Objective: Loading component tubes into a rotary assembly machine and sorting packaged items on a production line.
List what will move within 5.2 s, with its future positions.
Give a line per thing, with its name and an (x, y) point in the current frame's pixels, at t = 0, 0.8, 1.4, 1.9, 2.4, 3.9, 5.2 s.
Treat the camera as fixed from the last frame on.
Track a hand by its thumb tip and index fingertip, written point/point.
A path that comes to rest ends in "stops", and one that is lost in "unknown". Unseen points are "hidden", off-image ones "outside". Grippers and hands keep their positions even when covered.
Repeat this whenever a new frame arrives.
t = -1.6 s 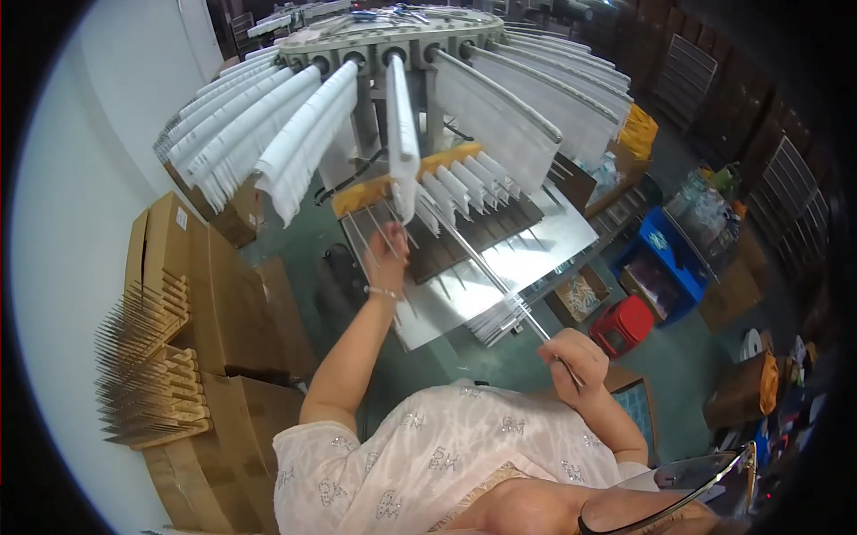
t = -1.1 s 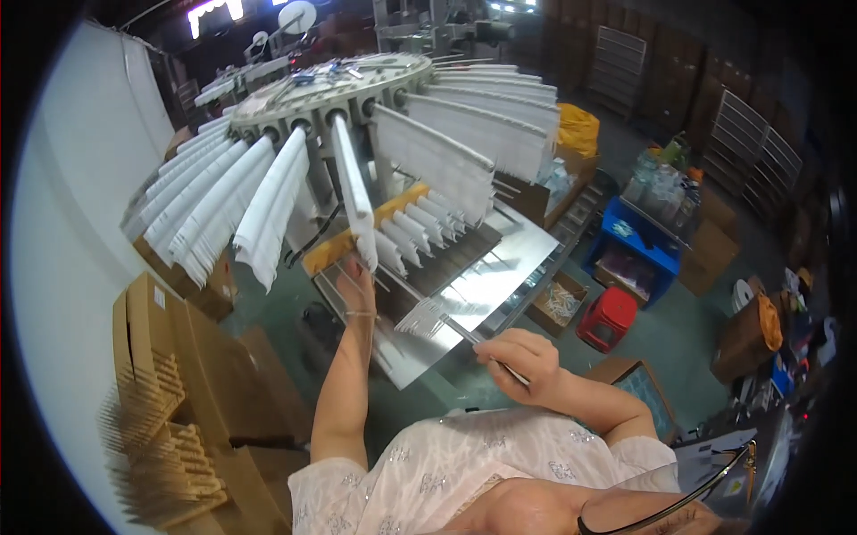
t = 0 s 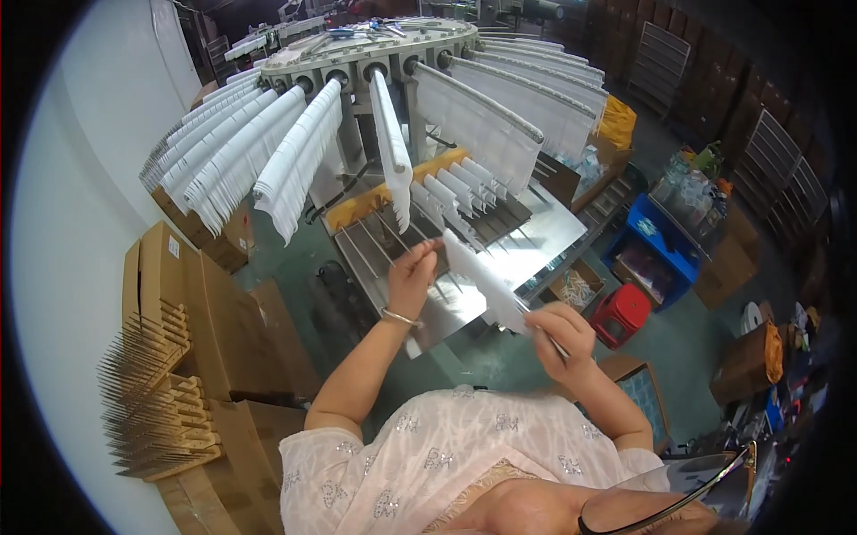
long metal transfer rod: (506, 296) (502, 267) (542, 293) (548, 313) (530, 319) (567, 317) (631, 271)
long bunch of white paper tags: (485, 282) (492, 265) (552, 308) (555, 324) (540, 332) (566, 326) (627, 286)
left hand: (425, 242)/(433, 235) (400, 192)/(413, 191) (461, 304)/(460, 280) (456, 315)/(456, 313) (447, 274)/(458, 266) (497, 281)/(494, 277) (584, 263)/(590, 256)
right hand: (542, 326)/(536, 316) (541, 300)/(533, 289) (630, 338)/(625, 332) (629, 356)/(626, 351) (619, 354)/(616, 350) (644, 347)/(640, 344) (654, 343)/(654, 335)

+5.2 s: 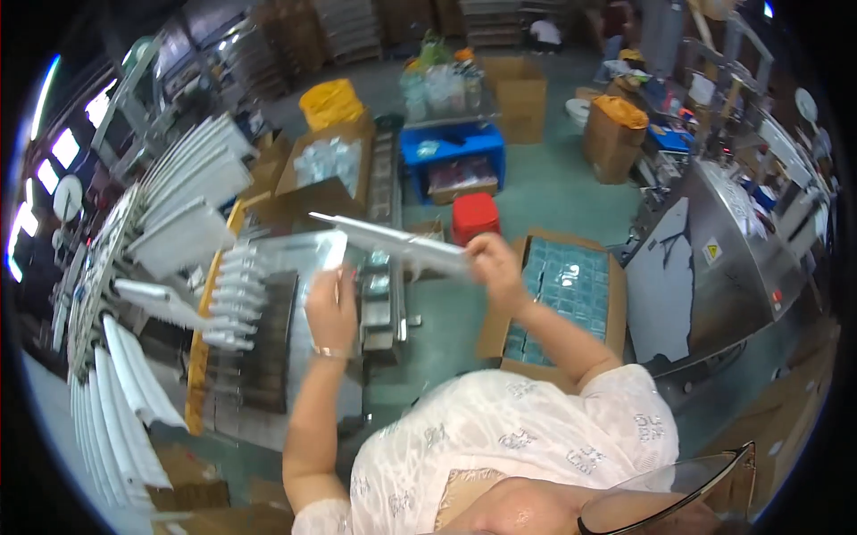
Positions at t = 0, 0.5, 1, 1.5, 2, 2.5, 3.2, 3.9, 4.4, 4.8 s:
long metal transfer rod: (395, 235) (406, 264) (366, 271) (353, 302) (348, 288) (342, 272) (345, 252) (336, 173) (313, 139) (250, 106)
long bunch of white paper tags: (404, 249) (408, 274) (369, 285) (358, 320) (346, 297) (346, 263) (348, 246) (342, 177) (319, 145) (254, 117)
small bunch of white paper tags: hidden hidden hidden (224, 344) (226, 344) (253, 374) (328, 297) hidden hidden hidden
left hand: (349, 278)/(349, 267) (322, 291)/(323, 283) (288, 311)/(292, 312) (278, 349)/(276, 343) (246, 343)/(219, 351) (262, 379)/(253, 380) (331, 300)/(287, 294) (299, 216)/(296, 213) (271, 174)/(269, 174) (211, 148)/(205, 127)
right hand: (479, 258)/(471, 253) (489, 206)/(481, 210) (443, 206)/(442, 214) (449, 231)/(439, 246) (428, 224)/(419, 238) (362, 184)/(367, 195) (364, 170)/(366, 181) (366, 123)/(365, 128) (351, 97)/(349, 104) (295, 79)/(290, 84)

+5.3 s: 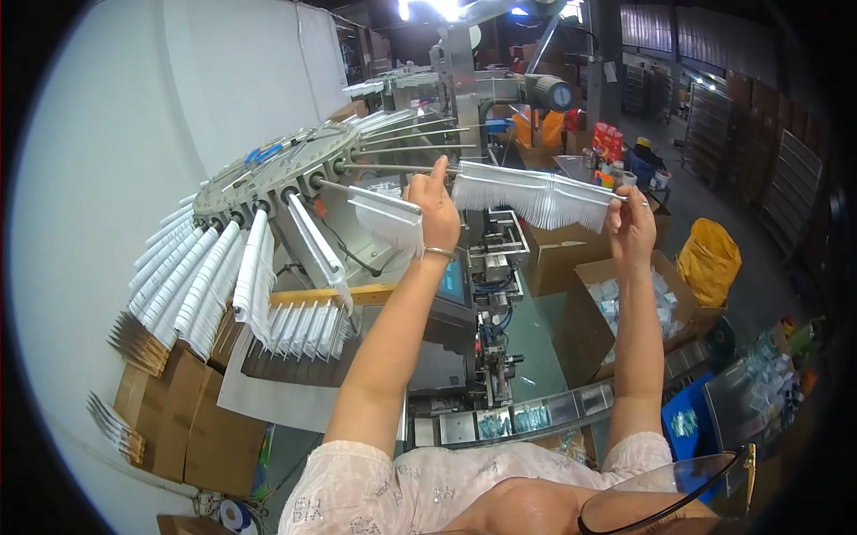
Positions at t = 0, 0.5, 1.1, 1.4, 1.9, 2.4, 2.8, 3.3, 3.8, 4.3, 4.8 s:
long metal transfer rod: (536, 179) (455, 169) (429, 171) (429, 169) (436, 166) (445, 169) (481, 176) (592, 265) (546, 258) (528, 246) (430, 210)
long bunch of white paper tags: (533, 198) (439, 189) (410, 185) (407, 183) stops
left hand: (439, 189)/(446, 160) (491, 304)/(499, 273) (364, 406)/(364, 394) (362, 408)/(362, 400) (363, 410)/(364, 404) (362, 409)/(362, 403) (361, 409)/(362, 402) (356, 403)/(358, 396) (393, 281)/(391, 263) (371, 224)/(366, 207) (370, 210)/(371, 193)
right hand: (641, 189)/(623, 189) (531, 166)/(516, 171) (518, 159)/(500, 177) (518, 162)/(504, 181) (526, 161)/(509, 180) (532, 162)/(514, 179) (577, 172)/(557, 187) (682, 283)/(667, 296) (667, 310)/(640, 319) (653, 286)/(622, 291) (558, 237)/(537, 231)

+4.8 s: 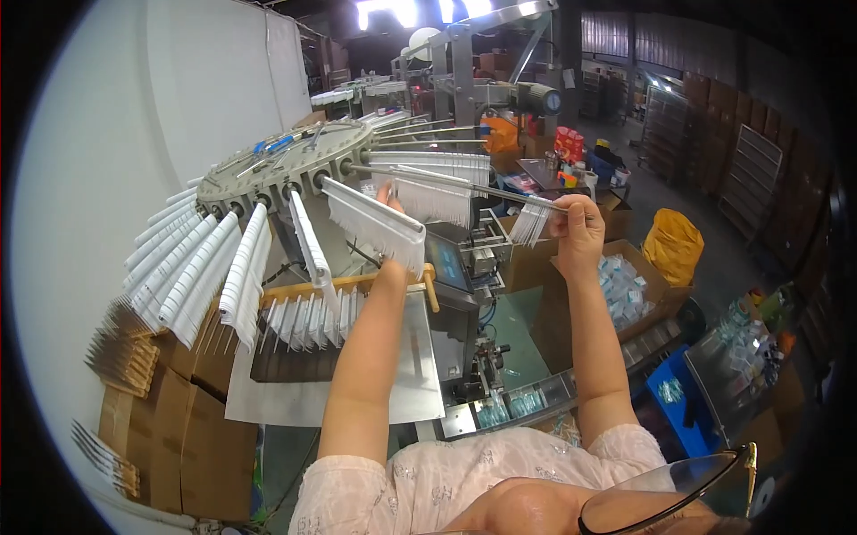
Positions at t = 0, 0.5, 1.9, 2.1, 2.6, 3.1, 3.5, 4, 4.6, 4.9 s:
long metal transfer rod: (475, 187) (493, 186) (571, 285) (511, 374) (382, 427) (405, 437) (399, 414) (395, 424) (398, 412) (425, 415)
shorter bunch of white paper tags: (433, 198) (432, 195) (593, 311) (527, 387) (383, 450) (406, 465) (418, 434) (416, 434) (412, 426) (419, 421)
small bunch of white paper tags: hidden hidden hidden (275, 321) (278, 317) (281, 312) (264, 389) (290, 421) (344, 411) hidden
left hand: (394, 196)/(393, 181) (394, 187)/(394, 175) (431, 389)/(441, 381) (329, 398)/(334, 396) (312, 333)/(306, 311) (302, 307)/(299, 296) (288, 390)/(294, 385) (316, 430)/(326, 421) (307, 395)/(326, 372) (329, 380)/(339, 375)
right hand: (584, 204)/(564, 202) (581, 197)/(566, 200) (657, 317)/(651, 319) (602, 366)/(591, 370) (464, 482)/(451, 477) (487, 498)/(475, 493) (504, 437)/(491, 436) (501, 419)/(487, 422) (522, 425)/(508, 422) (527, 425)/(512, 421)

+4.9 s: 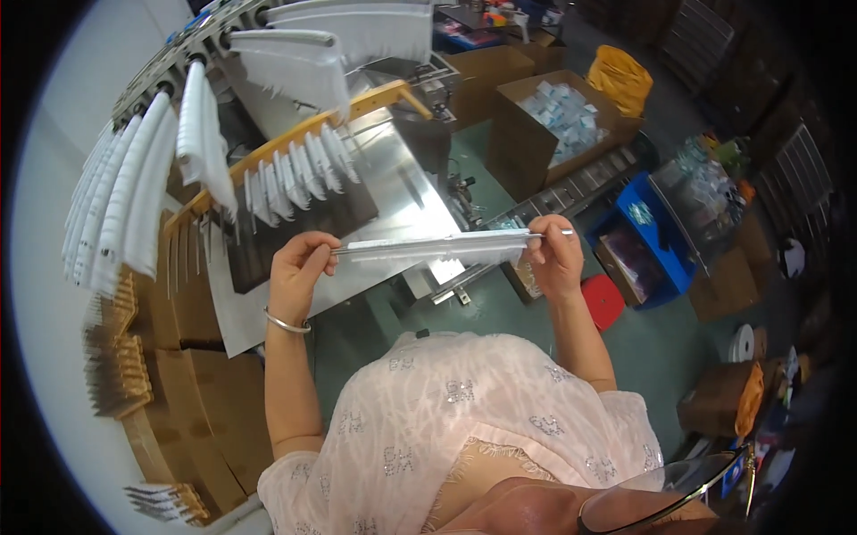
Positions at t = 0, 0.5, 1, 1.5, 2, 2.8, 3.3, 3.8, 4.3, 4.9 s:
long metal transfer rod: (453, 242) (461, 212) (451, 221) (431, 248) (450, 234) (558, 103) (533, 6) outside outside outside
shorter bunch of white paper tags: (453, 249) (467, 224) (462, 227) (439, 256) (448, 247) (550, 121) (508, 35) (409, 12) (394, 9) (384, 8)
thin bunch of white paper tags: hidden hidden (255, 209) (324, 275) (359, 245) hidden hidden hidden hidden hidden
left hand: (326, 246)/(335, 236) (293, 244)/(298, 245) (261, 218)/(258, 217) (334, 282)/(346, 280) (341, 239)/(349, 229) (482, 94)/(478, 86) (410, 5)/outside (449, 167)/(465, 142) (363, 238)/(371, 226) (365, 243)/(371, 233)
right hand: (562, 225)/(544, 226) (583, 217)/(568, 215) (568, 211)/(555, 211) (551, 215)/(535, 221) (580, 224)/(560, 224) (636, 112)/(623, 114) (627, 37)/(610, 31) outside stops

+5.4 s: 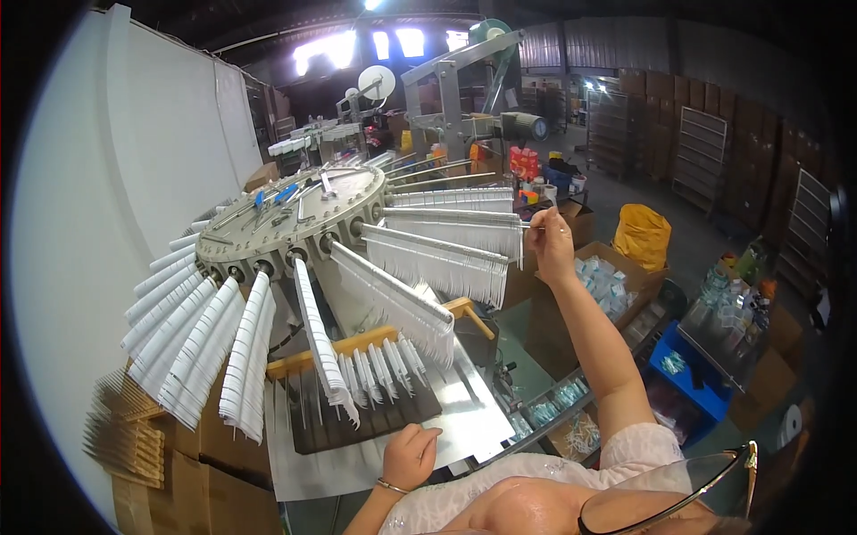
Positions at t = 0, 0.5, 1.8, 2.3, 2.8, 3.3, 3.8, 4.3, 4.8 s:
long metal transfer rod: (469, 219) (468, 221) (500, 224) (590, 307) (541, 359) (496, 418) (551, 478) (588, 329) (577, 246)
left hand: (435, 439)/(440, 434) (432, 443)/(436, 438) (429, 445)/(432, 441) (453, 432)/(457, 426) (507, 408)/(511, 380) (496, 437)/(510, 421) (494, 465)/(510, 458) (584, 379)/(600, 363) (456, 441)/(458, 436)
right hand: (560, 207)/(543, 224) (571, 207)/(550, 225) (600, 212)/(580, 226) (674, 291)/(661, 308) (585, 367)/(571, 354) (474, 499)/(485, 480) (580, 483)/(570, 479) (685, 352)/(662, 357) (673, 265)/(654, 272)

